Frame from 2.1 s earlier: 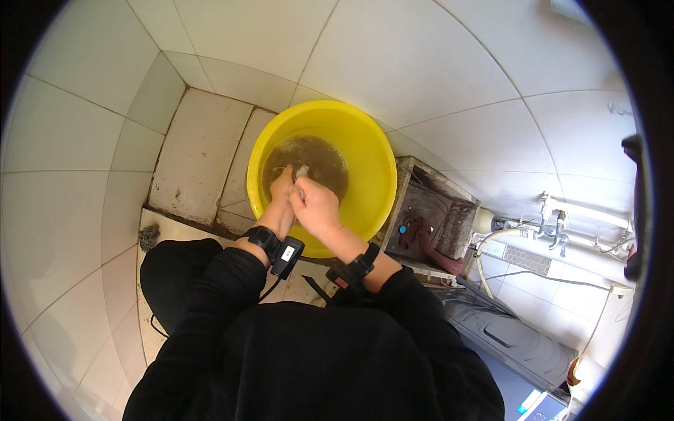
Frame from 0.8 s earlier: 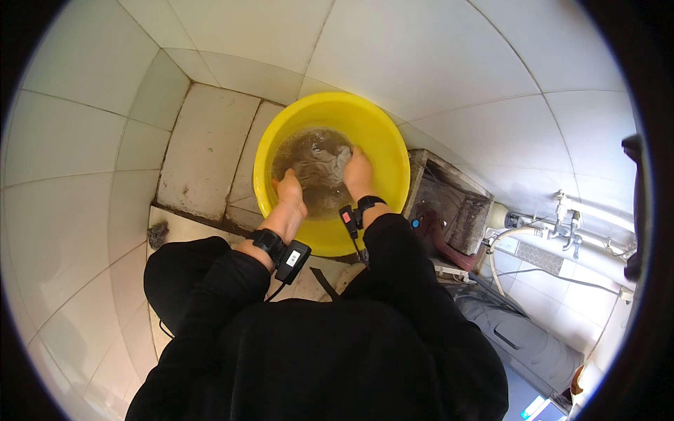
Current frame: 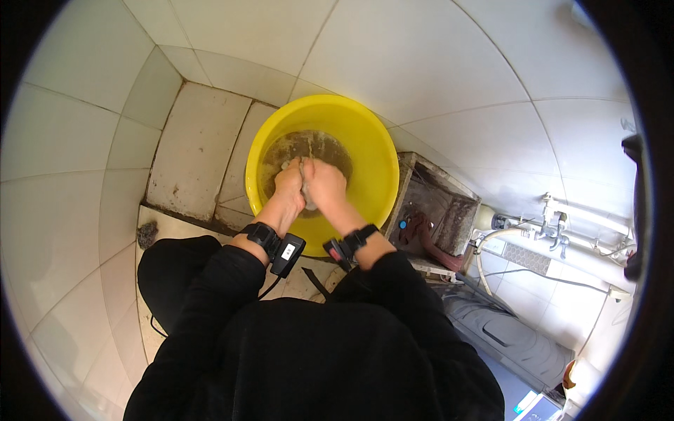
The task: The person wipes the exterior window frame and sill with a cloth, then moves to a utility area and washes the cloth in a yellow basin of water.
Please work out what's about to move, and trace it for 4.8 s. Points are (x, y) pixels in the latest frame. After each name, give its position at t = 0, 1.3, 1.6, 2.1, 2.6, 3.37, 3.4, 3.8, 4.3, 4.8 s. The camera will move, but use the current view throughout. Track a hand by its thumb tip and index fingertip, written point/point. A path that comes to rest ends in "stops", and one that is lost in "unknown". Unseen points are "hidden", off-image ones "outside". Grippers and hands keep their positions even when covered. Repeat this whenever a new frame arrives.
wet grey cloth: (305, 189) (313, 191) (305, 182) (318, 190) (306, 164) (330, 170) (328, 172) (313, 173) (306, 174) (320, 185)
left hand: (294, 155)/(305, 161) (305, 161)/(314, 168) (304, 162)/(312, 166) (300, 154)/(314, 170) (308, 164)/(306, 154) (291, 146)/(313, 147) (290, 146)/(313, 146) (295, 141)/(315, 148) (295, 150)/(310, 160) (305, 153)/(317, 159)
right hand: (303, 164)/(306, 176) (313, 166)/(316, 175) (305, 173)/(312, 181) (323, 164)/(327, 171) (337, 155)/(335, 154) (365, 158)/(354, 148) (363, 159)/(353, 150) (314, 182)/(315, 171) (305, 174)/(313, 176) (322, 165)/(328, 169)

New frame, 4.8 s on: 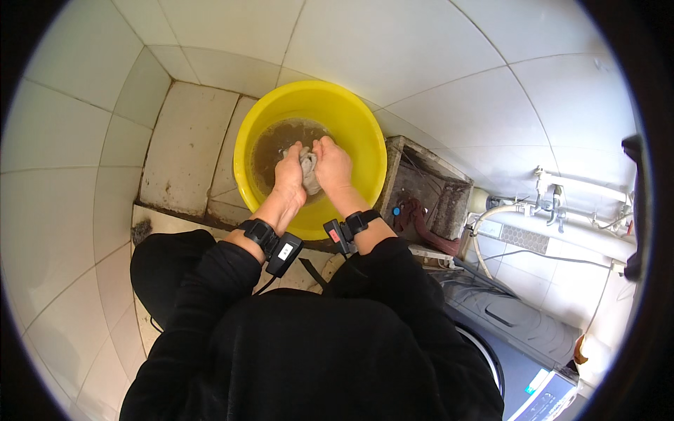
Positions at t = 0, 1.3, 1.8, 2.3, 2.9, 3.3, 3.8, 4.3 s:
wet grey cloth: (309, 171) (311, 171) (321, 155) (314, 163) (305, 173) (311, 182) (289, 168) (301, 155)
left hand: (292, 141)/(304, 146) (299, 140)/(315, 147) (274, 135)/(288, 144) (295, 141)/(308, 144) (294, 147)/(304, 151) (301, 153)/(308, 159) (289, 145)/(298, 157) (259, 136)/(262, 147)
right hand: (309, 150)/(314, 154) (318, 141)/(309, 148) (329, 145)/(327, 134) (292, 155)/(301, 162) (305, 144)/(309, 162) (304, 148)/(305, 164) (286, 169)/(293, 179) (325, 147)/(327, 146)

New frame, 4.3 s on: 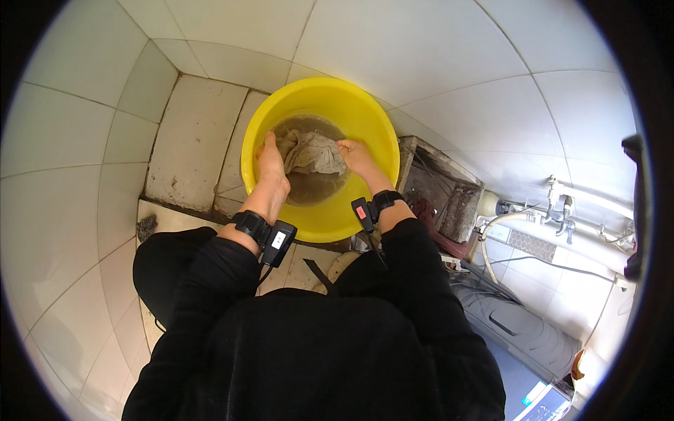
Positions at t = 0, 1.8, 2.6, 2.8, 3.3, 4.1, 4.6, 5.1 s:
wet grey cloth: (311, 153) (318, 180) (293, 160) (299, 164) (301, 164) (310, 149) (293, 167) (297, 158)
left hand: (268, 133)/(271, 144) (303, 148)/(309, 159) (284, 139)/(289, 146) (296, 140)/(303, 144) (293, 141)/(304, 154) (275, 146)/(264, 157) (273, 140)/(290, 144) (284, 143)/(296, 148)
right hand: (336, 145)/(338, 144) (317, 149)/(319, 158) (286, 161)/(287, 156) (291, 169)/(297, 170) (296, 162)/(302, 172) (332, 145)/(344, 139) (286, 169)/(284, 167) (293, 155)/(294, 170)

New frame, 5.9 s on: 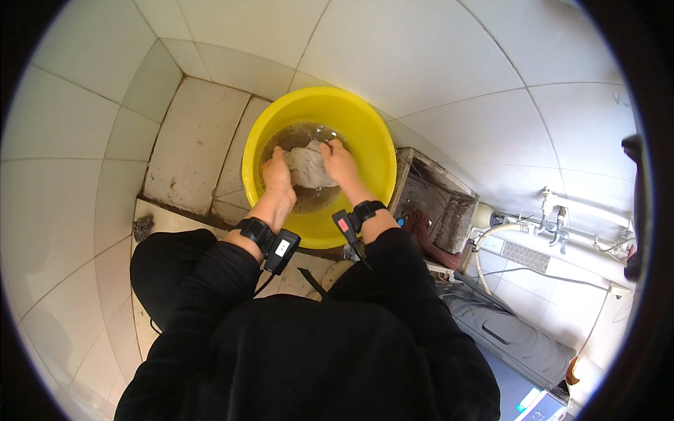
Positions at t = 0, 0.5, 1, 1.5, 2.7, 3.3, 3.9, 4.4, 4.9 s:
wet grey cloth: (310, 165) (292, 167) (294, 167) (317, 168) (314, 155) (300, 174) (294, 172) (310, 193) (319, 177)
left hand: (279, 149)/(284, 159) (278, 151)/(285, 158) (281, 149)/(297, 157) (307, 142)/(306, 147) (280, 166)/(262, 157) (278, 151)/(291, 159) (282, 150)/(296, 159) (293, 155)/(305, 165) (288, 150)/(298, 161)
right hand: (326, 148)/(332, 149) (290, 171)/(288, 169) (296, 160)/(300, 171) (323, 162)/(317, 166) (349, 148)/(352, 142) (298, 170)/(292, 162) (295, 170)/(299, 178) (303, 163)/(305, 170) (323, 150)/(331, 156)

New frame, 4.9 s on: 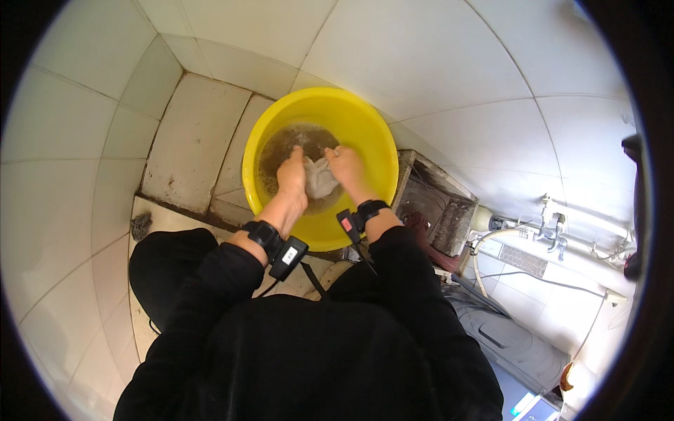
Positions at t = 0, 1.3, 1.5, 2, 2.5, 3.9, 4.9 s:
wet grey cloth: (319, 177) (316, 187) (293, 175) (309, 158) (299, 177) (312, 163) (302, 175)
left hand: (288, 150)/(299, 160) (292, 152)/(308, 167) (278, 147)/(294, 162) (271, 153)/(267, 163) (283, 151)/(295, 157) (276, 161)/(268, 171) (293, 153)/(303, 158)
right hand: (324, 150)/(332, 156) (309, 165)/(310, 168) (294, 176)/(298, 178) (332, 150)/(339, 141) (288, 170)/(291, 170) (323, 154)/(336, 148) (300, 161)/(306, 166)

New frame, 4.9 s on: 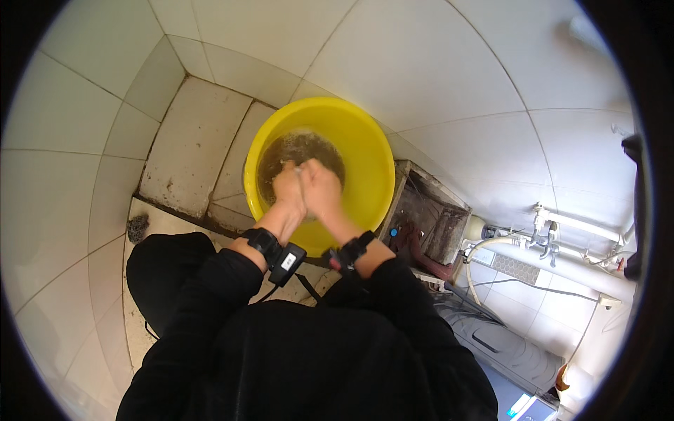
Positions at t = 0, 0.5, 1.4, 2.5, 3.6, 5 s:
wet grey cloth: (301, 182) (315, 190) (308, 180) (313, 162) (299, 177) (324, 194)
left hand: (292, 160)/(302, 165) (289, 159)/(299, 168) (288, 162)/(302, 166) (311, 170)/(299, 139) (286, 138)/(300, 153) (289, 145)/(301, 163)
right hand: (300, 168)/(306, 173) (315, 162)/(320, 165) (305, 162)/(306, 168) (314, 164)/(315, 165) (294, 180)/(306, 181) (286, 177)/(296, 184)

